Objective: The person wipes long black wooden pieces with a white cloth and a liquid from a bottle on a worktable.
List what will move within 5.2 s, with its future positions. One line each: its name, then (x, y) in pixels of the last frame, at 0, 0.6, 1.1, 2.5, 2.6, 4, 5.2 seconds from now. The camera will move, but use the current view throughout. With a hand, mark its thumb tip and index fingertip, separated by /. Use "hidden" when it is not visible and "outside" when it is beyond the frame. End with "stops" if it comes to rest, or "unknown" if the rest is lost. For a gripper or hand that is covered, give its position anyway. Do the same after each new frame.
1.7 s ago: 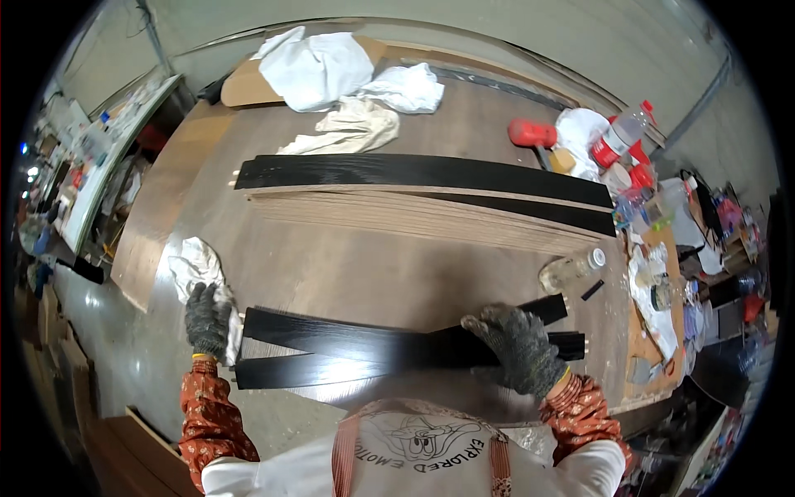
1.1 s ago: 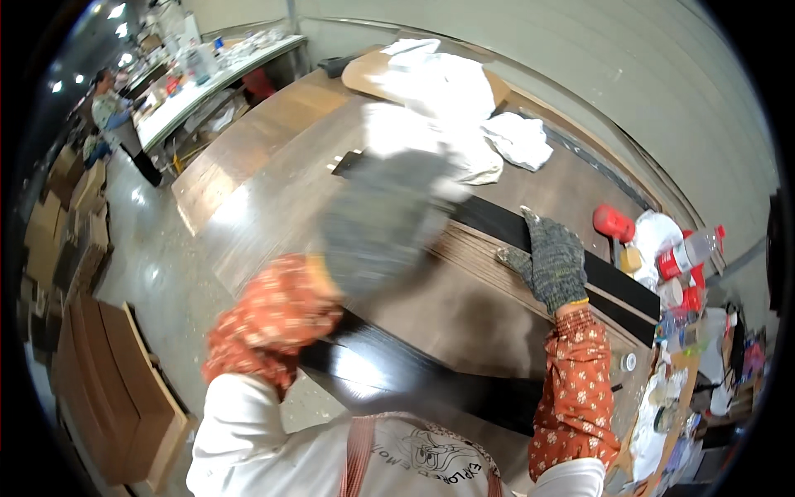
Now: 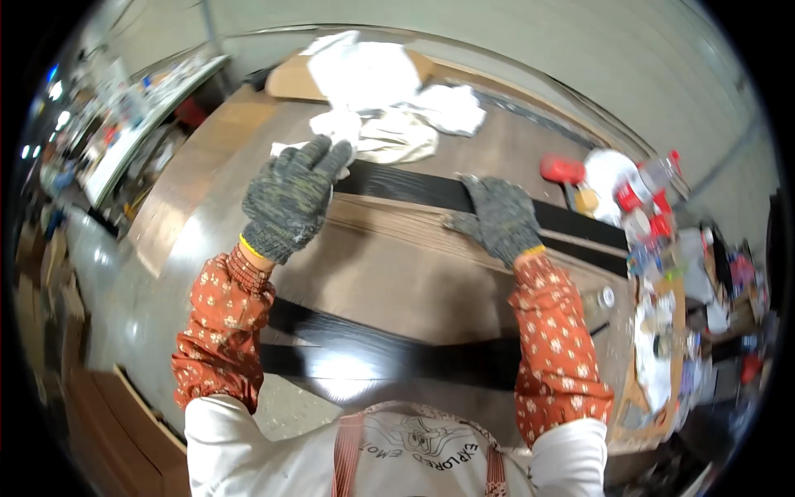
white wiping cloth: (325, 134) (237, 156) (491, 193) (583, 337) (584, 339) (586, 360) (596, 313)
long black wooden plank: (397, 364) (397, 364) (397, 364) (397, 364) (397, 364) (397, 364) (423, 350)
long black wooden plank: (404, 354) (404, 354) (404, 354) (404, 354) (404, 354) (457, 241) (465, 158)
long black wooden plank: (453, 194) (512, 209) (504, 199) (510, 209) (508, 212) (470, 201) hidden
left hand: (313, 179)/(333, 147) (233, 154)/(235, 129) (398, 215)/(403, 154) (451, 229)/(482, 183) (451, 229)/(484, 182) (391, 251)/(405, 198) (403, 382)/(411, 347)
right hand: (452, 218)/(471, 176) (373, 210)/(410, 128) (484, 187)/(489, 167) (599, 281)/(606, 239) (601, 285)/(610, 244) (576, 308)/(601, 261) (590, 321)/(620, 296)

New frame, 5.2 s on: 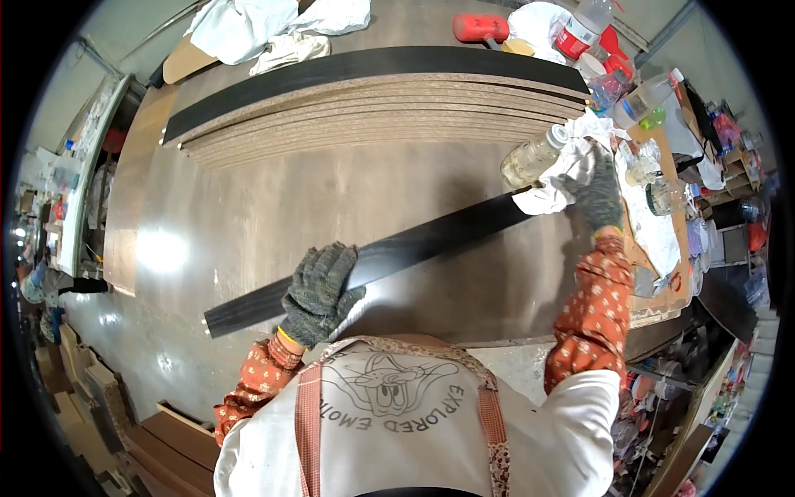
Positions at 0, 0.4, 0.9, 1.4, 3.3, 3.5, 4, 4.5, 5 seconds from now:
white wiping cloth: (565, 168) (600, 187) (387, 289) (423, 266) (189, 317) (351, 252) (163, 348) (325, 251) (462, 203)
long black wooden plank: (385, 256) (368, 263) (371, 263) (370, 261) (348, 251) (336, 245) (341, 253) (343, 273) (353, 277)
clear bottle with white cap: (532, 158) (532, 158) (532, 158) (534, 153) (591, 145) stops
left hand: (361, 294)/(352, 254) (342, 297)/(335, 262) (392, 293)/(382, 236) (408, 285)/(420, 253) (189, 318)/(193, 304) (343, 268)/(332, 248) (175, 339)/(172, 336) (303, 315)/(270, 262) (310, 313)/(293, 281)
right hand: (560, 177)/(587, 144) (626, 183)/(622, 179) (432, 271)/(428, 238) (527, 137)/(564, 111) (493, 195)/(490, 185) (496, 193)/(493, 182) (479, 199)/(484, 175) (342, 243)/(341, 213) (489, 217)/(488, 189)

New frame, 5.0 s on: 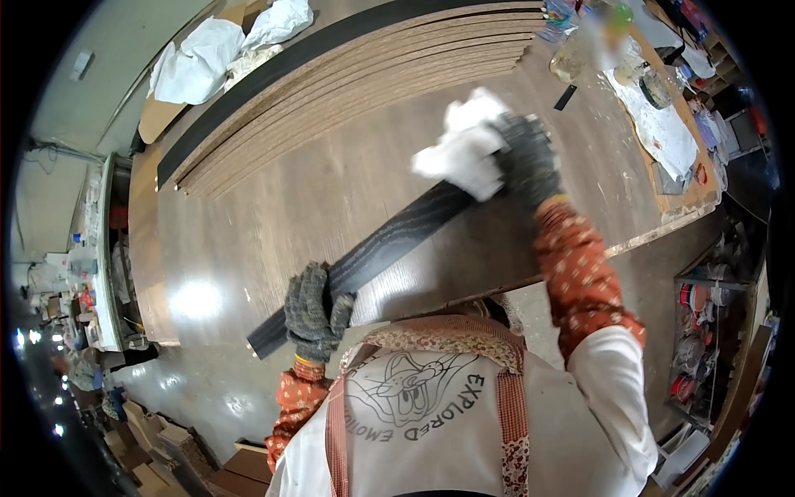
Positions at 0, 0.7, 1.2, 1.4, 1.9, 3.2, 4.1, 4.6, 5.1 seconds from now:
white wiping cloth: (466, 147) (454, 159) (395, 242) (455, 164) (446, 141) (376, 212) (413, 211) (222, 362) (275, 294)
long black wooden plank: (379, 248) (391, 250) (398, 237) (385, 249) (394, 236) (411, 213) (388, 233) (399, 230) (396, 230)
left hand: (347, 298)/(321, 270) (328, 324)/(326, 299) (316, 331)/(316, 306) (312, 336)/(318, 303) (310, 339)/(321, 301) (349, 279)/(319, 246) (484, 215)/(485, 179) (211, 330)/(215, 330) (290, 258)/(282, 253)
right hand: (497, 152)/(487, 126) (468, 168)/(461, 138) (416, 227)/(407, 205) (464, 169)/(455, 147) (485, 150)/(480, 116) (415, 201)/(395, 181) (501, 171)/(497, 127) (501, 157)/(494, 134) unknown

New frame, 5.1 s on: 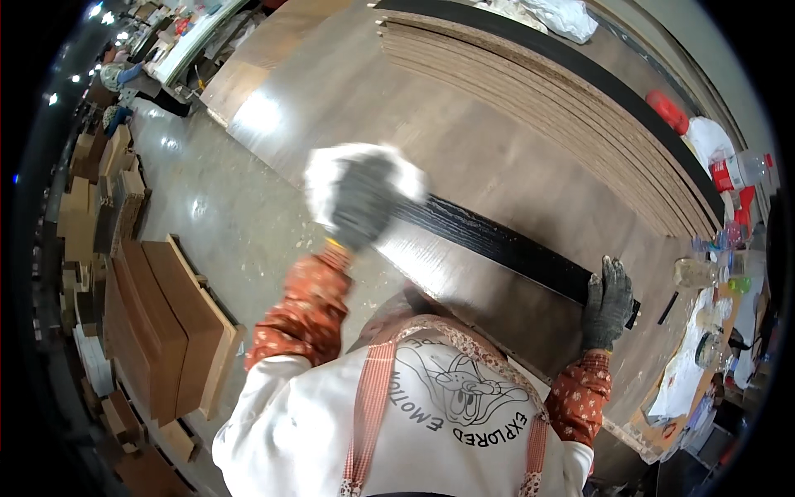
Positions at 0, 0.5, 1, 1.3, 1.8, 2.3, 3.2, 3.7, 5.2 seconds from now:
white wiping cloth: (360, 180) (284, 129) (251, 77) (347, 60) (323, 91) stops
long black wooden plank: (470, 231) (468, 228) (484, 239) (484, 239) (492, 239) (513, 267) (514, 295) (509, 298) (519, 279)
small black scraper blade: (667, 308) (667, 308) (671, 296) (656, 316) (587, 371) (607, 363) (646, 329) (639, 331) (454, 222)
left hand: (400, 168)/(395, 158) (276, 137)/(269, 120) (271, 86)/(265, 65) (360, 105)/(365, 69) (493, 272)/(522, 245) (529, 301)/(566, 273) (529, 319)/(566, 286) (528, 319)/(564, 288) (394, 238)/(411, 191)

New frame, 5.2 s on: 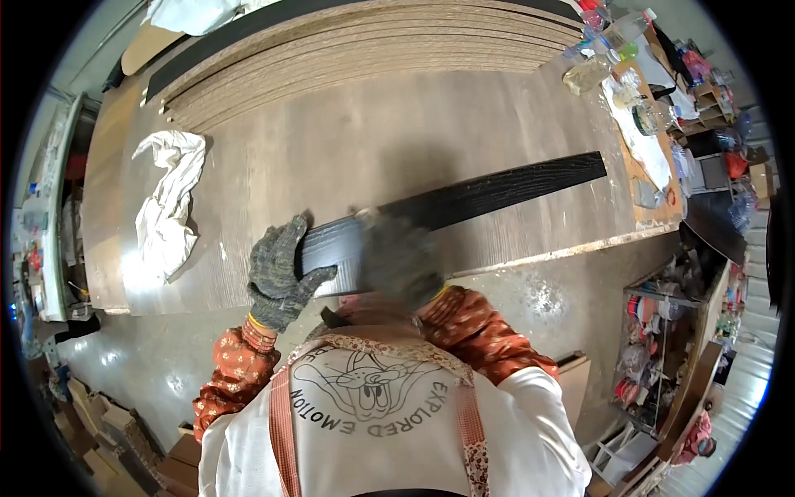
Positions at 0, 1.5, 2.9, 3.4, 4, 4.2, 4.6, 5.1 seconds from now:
white wiping cloth: (168, 205) (168, 205) (183, 192) (451, 205) (448, 206) (447, 207) (421, 225) (312, 274)
long black wooden plank: (453, 204) (409, 215) (456, 200) (493, 193) (488, 193) (487, 193) (478, 195) (449, 197)
small black scraper blade: (365, 216) (376, 193) (391, 192) (602, 153) (569, 156) (572, 149) (578, 143) (474, 166)
left hand: (329, 270)/(307, 221) (281, 272)/(279, 260) (172, 192)/(161, 189) (457, 205)/(454, 179) unknown
right hand: (431, 208)/(436, 193) (338, 225)/(331, 206) (393, 213)/(395, 202) (611, 165)/(611, 160) (580, 168)/(578, 152) (580, 165)/(576, 156) (591, 159)/(585, 145) (508, 177)/(493, 163)

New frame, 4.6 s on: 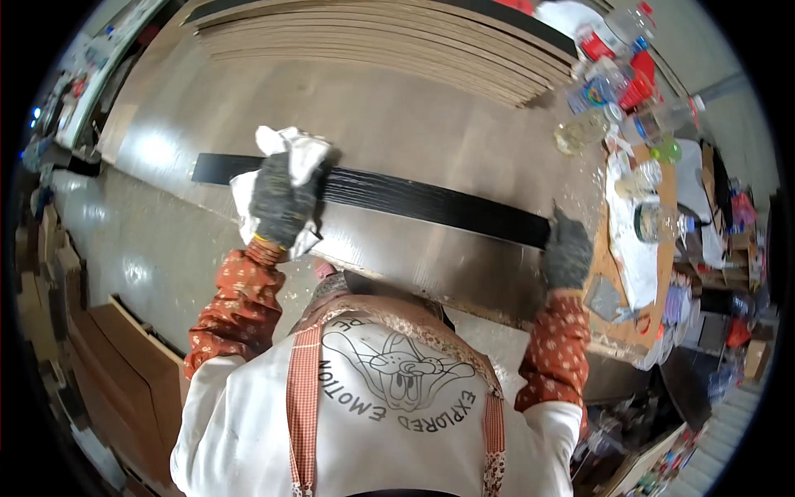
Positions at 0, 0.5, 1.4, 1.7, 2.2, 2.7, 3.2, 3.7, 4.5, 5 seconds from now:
white wiping cloth: (283, 180) (224, 196) (209, 195) (220, 193) (274, 191) (180, 189) (194, 187) (214, 216) (221, 226) (216, 269)
long black wooden plank: (379, 194) (357, 187) (306, 183) (301, 182) (313, 190) (338, 194) (361, 193) (368, 184) stops
clear bottle with white cap: (585, 129) (585, 129) (585, 129) (585, 129) (585, 129) (585, 129) (585, 129) (611, 139) (375, 119) (270, 127)
small black scraper blade: (555, 211) (412, 178) (279, 184) (221, 148) (404, 83) stops
left hand: (316, 173)/(315, 150) (234, 180)/(214, 160) (213, 165)/(205, 153) (212, 171)/(201, 164) (284, 158)/(281, 143) (191, 155)/(183, 145) (196, 157)/(195, 149) (178, 200)/(175, 192) (190, 221)/(183, 208) (186, 266)/(177, 255)
right hand: (551, 225)/(552, 209) (434, 198)/(421, 176) (304, 184)/(288, 178) (243, 146)/(243, 142) (408, 129)/(413, 97) (409, 188)/(412, 161) (445, 174)/(457, 151) (590, 121)/(618, 114) (380, 139)/(383, 78) (299, 120)/(273, 107)

